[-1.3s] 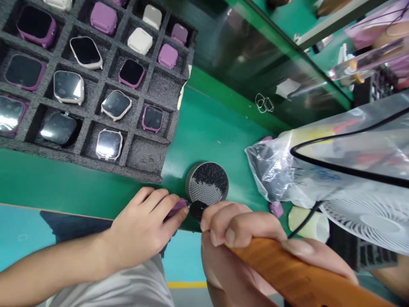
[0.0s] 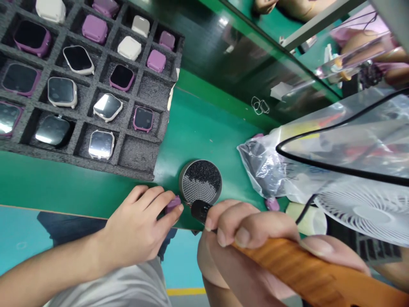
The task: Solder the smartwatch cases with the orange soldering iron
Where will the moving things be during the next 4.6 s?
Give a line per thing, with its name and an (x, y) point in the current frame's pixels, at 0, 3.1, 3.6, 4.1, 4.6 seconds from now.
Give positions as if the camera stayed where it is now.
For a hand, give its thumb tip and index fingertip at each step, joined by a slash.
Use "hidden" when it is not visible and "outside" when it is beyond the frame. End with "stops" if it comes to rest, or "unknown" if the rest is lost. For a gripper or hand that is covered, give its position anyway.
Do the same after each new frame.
orange soldering iron: (304, 273) outside (374, 271) (333, 282) (305, 268)
left hand: (171, 220)/(182, 206) (122, 213)/(151, 192) (161, 208)/(174, 201) (161, 212)/(174, 203) (163, 212)/(173, 204)
right hand: (351, 299)/(318, 249) outside/(339, 235) (363, 297)/(297, 212) unknown

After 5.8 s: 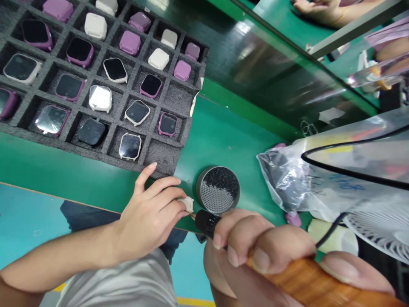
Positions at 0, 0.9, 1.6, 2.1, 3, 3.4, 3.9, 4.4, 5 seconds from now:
orange soldering iron: (310, 280) (308, 265) (295, 262) (402, 297) (366, 294) (339, 269) hidden hidden (358, 262)
left hand: (185, 208)/(186, 209) (187, 213)/(191, 208) (185, 210)/(189, 207) (169, 208)/(192, 203) (179, 216)/(192, 207) (188, 218)/(193, 205) (187, 215)/(191, 205) (169, 211)/(192, 200) (179, 212)/(192, 202)

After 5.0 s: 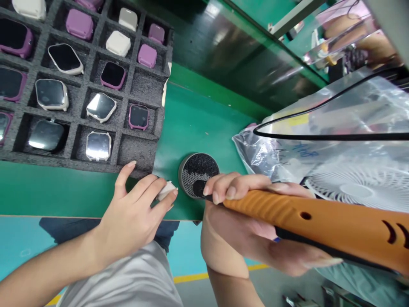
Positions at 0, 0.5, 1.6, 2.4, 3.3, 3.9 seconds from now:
orange soldering iron: (305, 222) (314, 233) (267, 229) (315, 225) (297, 232) (274, 228)
left hand: (164, 204)/(175, 192) (159, 205)/(176, 195) (163, 202)/(174, 194) (153, 202)/(177, 195) (162, 210)/(176, 196) (164, 207)/(175, 195)
right hand: (357, 258)/(279, 192) outside/(304, 202) (312, 266)/(249, 201) (363, 269)/(278, 193) (348, 284)/(273, 199) (318, 267)/(251, 197)

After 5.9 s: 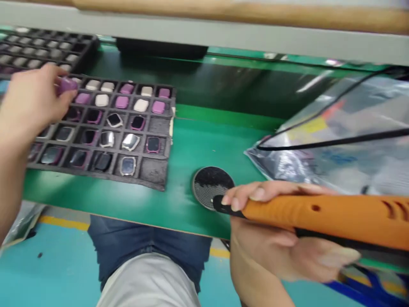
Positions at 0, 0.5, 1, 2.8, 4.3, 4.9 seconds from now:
orange soldering iron: (316, 216) (323, 210) (301, 202) (289, 209) (246, 209) (228, 209)
purple smartwatch case: (67, 85) (185, 198) (185, 199) (185, 204) stops
left hand: (75, 93)/(73, 83) (181, 208)/(192, 201) (180, 208)/(191, 203) (187, 218)/(192, 207) (186, 215)/(192, 210) (185, 214)/(190, 210)
right hand: (338, 243)/(305, 191) (314, 226)/(283, 185) (303, 221)/(269, 182) (367, 249)/(273, 183) (269, 235)/(243, 193) (239, 220)/(224, 192)

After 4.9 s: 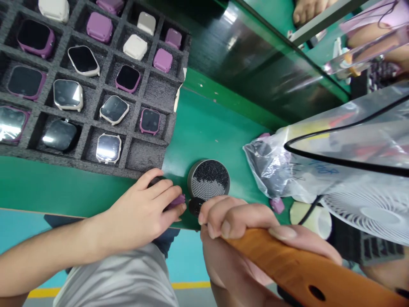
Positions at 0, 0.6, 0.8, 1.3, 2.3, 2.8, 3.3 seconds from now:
orange soldering iron: (300, 273) (364, 259) (362, 251) (361, 276) (294, 264) (330, 287) (362, 251)
right hand: outside/(285, 235) outside/(337, 224) (407, 295)/(326, 216) unknown

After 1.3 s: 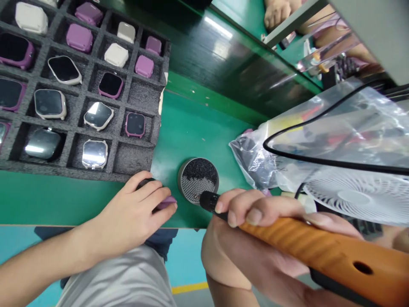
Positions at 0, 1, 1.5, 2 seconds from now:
orange soldering iron: (316, 249) (264, 246) (292, 262) (319, 228)
left hand: (162, 207)/(175, 205) (169, 208)/(171, 205) (170, 210)/(172, 206) (169, 213)/(175, 200)
right hand: (364, 306)/(307, 203) (287, 259)/(256, 223) outside/(275, 227) (358, 257)/(293, 196)

